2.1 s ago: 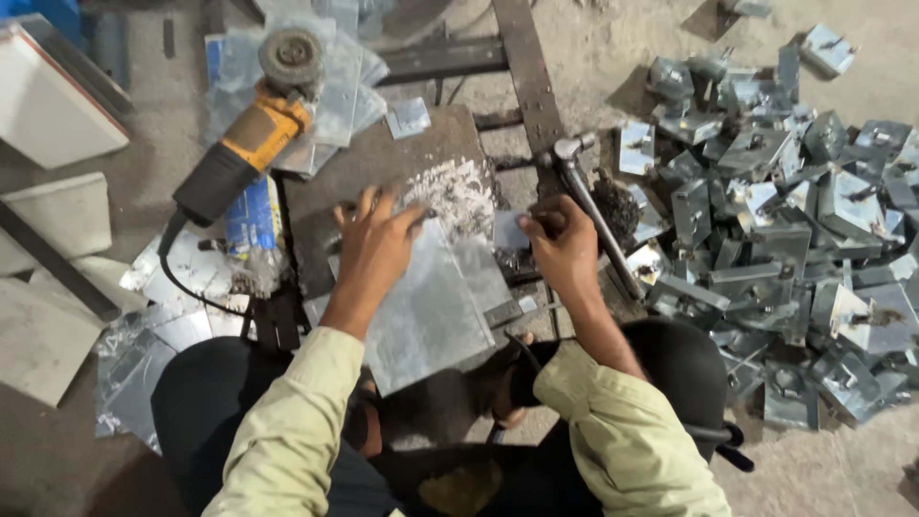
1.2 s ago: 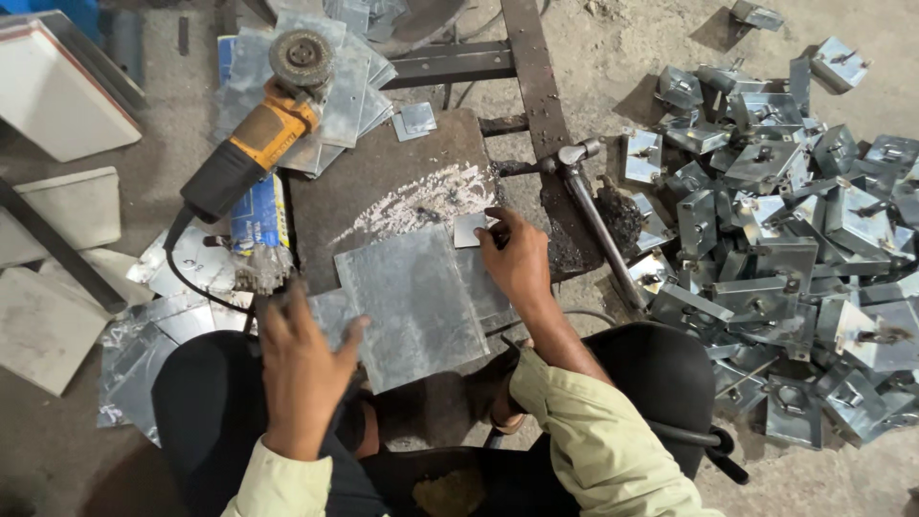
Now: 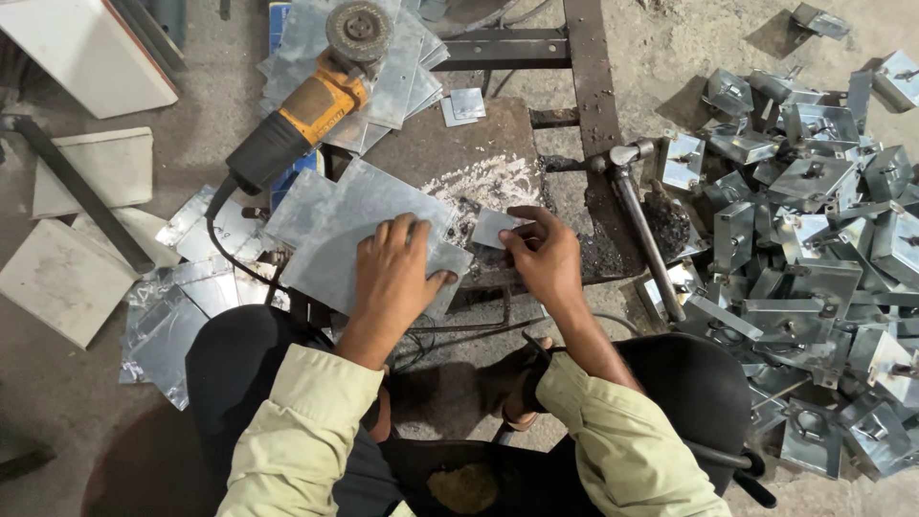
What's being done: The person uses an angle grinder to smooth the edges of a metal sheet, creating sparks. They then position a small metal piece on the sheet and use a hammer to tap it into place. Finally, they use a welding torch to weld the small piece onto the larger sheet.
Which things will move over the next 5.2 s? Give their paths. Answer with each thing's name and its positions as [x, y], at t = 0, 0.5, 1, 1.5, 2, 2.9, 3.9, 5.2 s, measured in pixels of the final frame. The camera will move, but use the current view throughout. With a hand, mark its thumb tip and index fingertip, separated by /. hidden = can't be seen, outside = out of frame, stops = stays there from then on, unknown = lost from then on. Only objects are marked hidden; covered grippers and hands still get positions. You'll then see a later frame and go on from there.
large notched metal sheet: [365, 241] [366, 245] [359, 245] [366, 240] [363, 241] [363, 241] [329, 236] [350, 242]
small square metal piece: [494, 230] [464, 234] [465, 235] [464, 233] [462, 233] [464, 233] [513, 203] [497, 230]
left hand: [451, 279]/[426, 224] [445, 283]/[450, 261] [444, 313]/[450, 266] [443, 301]/[440, 259] [439, 288]/[434, 247] [442, 291]/[433, 247] [393, 326]/[394, 246] [418, 319]/[419, 257]
right hand: [503, 236]/[509, 214] [469, 240]/[481, 219] [466, 259]/[484, 224] [464, 256]/[479, 221] [472, 251]/[487, 218] [472, 257]/[480, 223] [503, 224]/[537, 204] [510, 224]/[516, 213]

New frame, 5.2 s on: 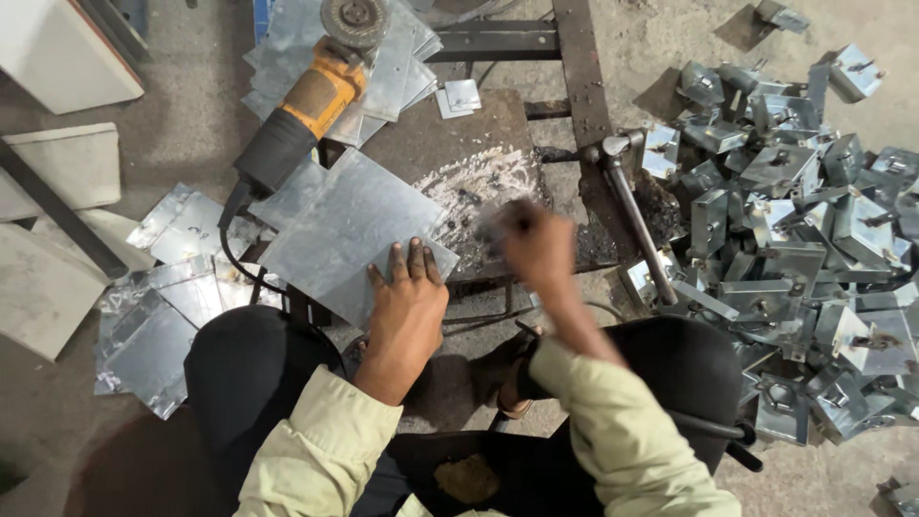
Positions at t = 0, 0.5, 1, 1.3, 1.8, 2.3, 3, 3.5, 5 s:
large notched metal sheet: [352, 237] [368, 236] [408, 232] [411, 230] [428, 217] [431, 225] [421, 239] [413, 232] [407, 224]
small square metal piece: [495, 220] [524, 209] [525, 213] [569, 196] [541, 211] [528, 208] stops
metal-handled hammer: [636, 215] [636, 215] [636, 215] [636, 215] [636, 215] [636, 215] [636, 212] [623, 232] [561, 264]
left hand: [423, 311]/[422, 249] [440, 303]/[440, 238] [468, 335]/[478, 253] [478, 308]/[496, 258] [511, 295]/[476, 220] [402, 223]/[347, 188] [377, 228]/[318, 206] [375, 224]/[302, 194] [374, 218]/[304, 202]
right hand: [510, 213]/[515, 201] [532, 211]/[545, 195] [529, 217]/[542, 197] [569, 200]/[585, 176] [544, 214]/[554, 191] [495, 262]/[502, 243] [630, 228]/[651, 202] [613, 247]/[612, 240] [566, 304]/[588, 268]

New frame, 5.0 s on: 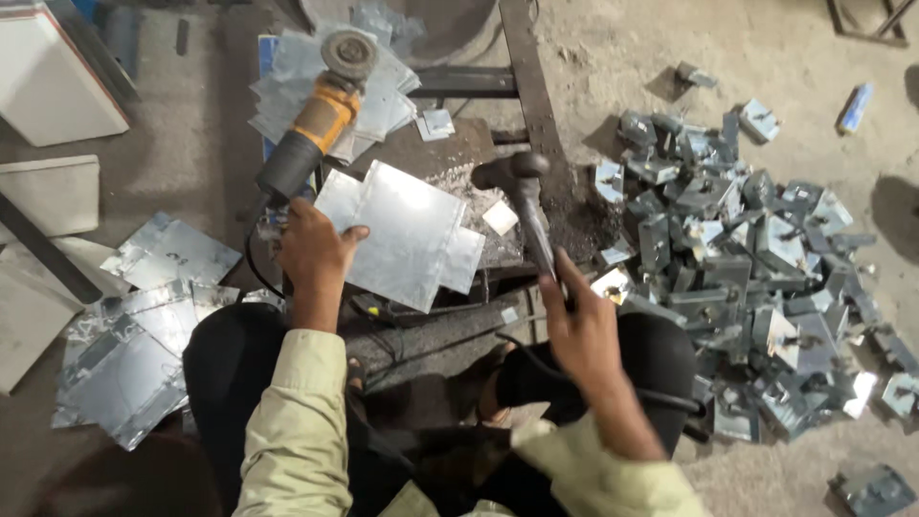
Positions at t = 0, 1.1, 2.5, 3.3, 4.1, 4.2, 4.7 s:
small square metal piece: [500, 217] [500, 217] [500, 217] [500, 217] [507, 224] [509, 224] [469, 228]
metal-handled hammer: [543, 251] [563, 244] [535, 256] [597, 245] stops
left hand: [372, 230]/[307, 216] [370, 238]/[312, 221] [365, 245]/[303, 226] [478, 291]/[473, 259] [470, 291]/[472, 267] [467, 288]/[471, 265] [463, 287]/[469, 261]
right hand: [548, 287]/[563, 258] [564, 278]/[575, 246] [539, 268]/[545, 250] [589, 269]/[614, 241] [507, 239]/[525, 214] [510, 228]/[526, 212] [473, 224]/[482, 213]

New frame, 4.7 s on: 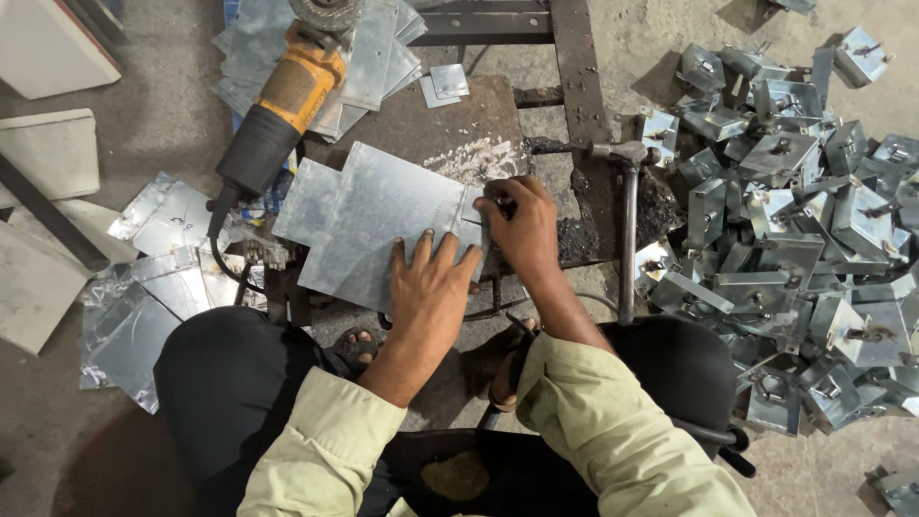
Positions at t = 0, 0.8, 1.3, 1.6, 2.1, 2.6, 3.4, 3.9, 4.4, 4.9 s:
large notched metal sheet: [381, 228] [379, 233] [379, 233] [380, 235] [378, 235] [380, 237] [380, 235] [384, 233] [387, 229] [387, 204]
small square metal piece: [477, 205] [476, 211] [482, 212] [484, 214] [479, 211] [480, 213] [480, 214] [481, 215] [569, 184] [614, 194]
left hand: [462, 280]/[472, 249] [458, 284]/[466, 229] [474, 288]/[462, 226] [475, 289]/[460, 227] [472, 290]/[458, 226] [468, 284]/[460, 229] [459, 280]/[474, 237] stops
right hand: [480, 202]/[493, 187] [481, 207]/[495, 199] [486, 234]/[495, 199] [491, 237]/[502, 198] [488, 224]/[496, 195] [493, 222]/[496, 192] [495, 225]/[489, 196] [499, 221]/[503, 204] [566, 191]/[582, 162] [617, 203]/[636, 183]

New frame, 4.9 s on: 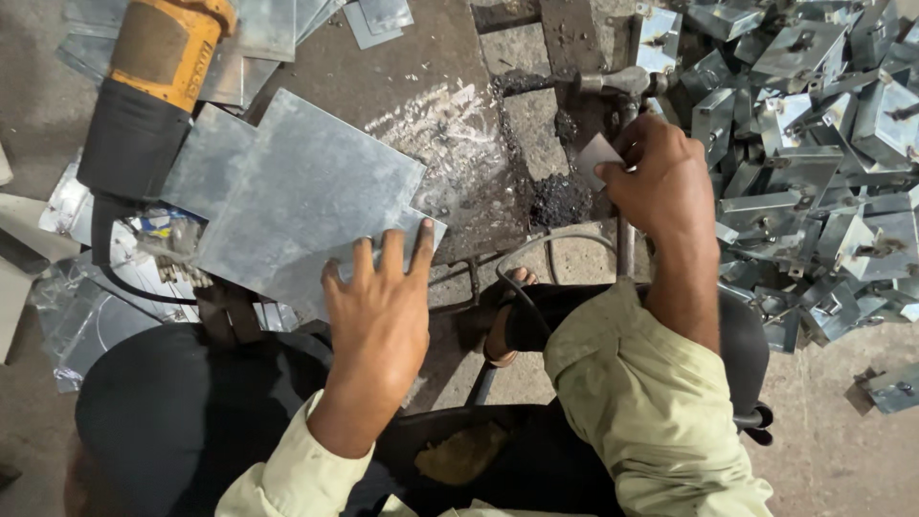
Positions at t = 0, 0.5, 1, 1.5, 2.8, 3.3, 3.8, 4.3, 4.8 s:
large notched metal sheet: [309, 204] [303, 214] [301, 215] [301, 224] [283, 223] [284, 218] [279, 222] stops
small square metal piece: [599, 159] [472, 213] [490, 153] [485, 161] [419, 211] [406, 218] stops
left hand: [407, 293]/[423, 226] [410, 289]/[420, 230] [410, 295]/[411, 244] [415, 294]/[412, 250] [385, 307]/[378, 290] [394, 307]/[384, 288] [386, 309]/[381, 284] [387, 310]/[382, 296] [388, 294]/[388, 251]
right hand: [604, 166]/[627, 140] [484, 217]/[494, 206] [501, 148]/[508, 143] [489, 159]/[501, 146] [427, 233]/[436, 192] [419, 237]/[422, 196] [438, 228]/[431, 196] stops

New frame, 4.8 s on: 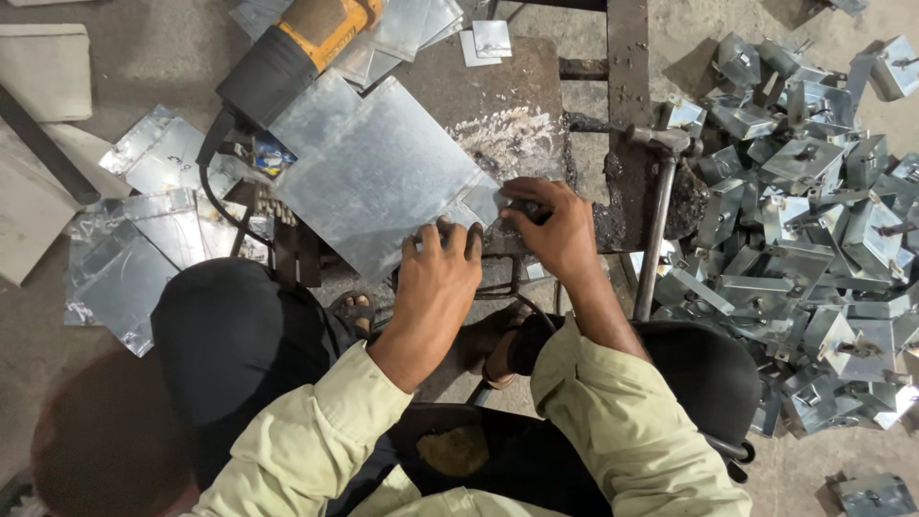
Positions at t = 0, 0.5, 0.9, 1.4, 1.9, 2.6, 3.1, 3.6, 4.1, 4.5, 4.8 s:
black welding electrode holder with cable: [738, 461] [738, 461] [754, 449] [777, 433] [803, 415] [747, 321] [668, 325] [580, 329] [557, 331] stops
left hand: [454, 266]/[463, 228] [466, 260]/[470, 235] [464, 259]/[480, 222] [461, 245]/[481, 218] [460, 246]/[481, 219] [457, 243]/[480, 215] [461, 240]/[483, 218] [450, 247]/[483, 212] [444, 245]/[476, 221] [445, 247]/[478, 221] [453, 235]/[479, 214]
right hand: [508, 213]/[511, 184] [505, 214]/[508, 182] [658, 207]/[682, 166] [760, 445]/[678, 448] [860, 444]/[826, 395] [666, 304]/[780, 296] [665, 314]/[789, 312] [528, 356]/[601, 308] [520, 362]/[582, 313] stops

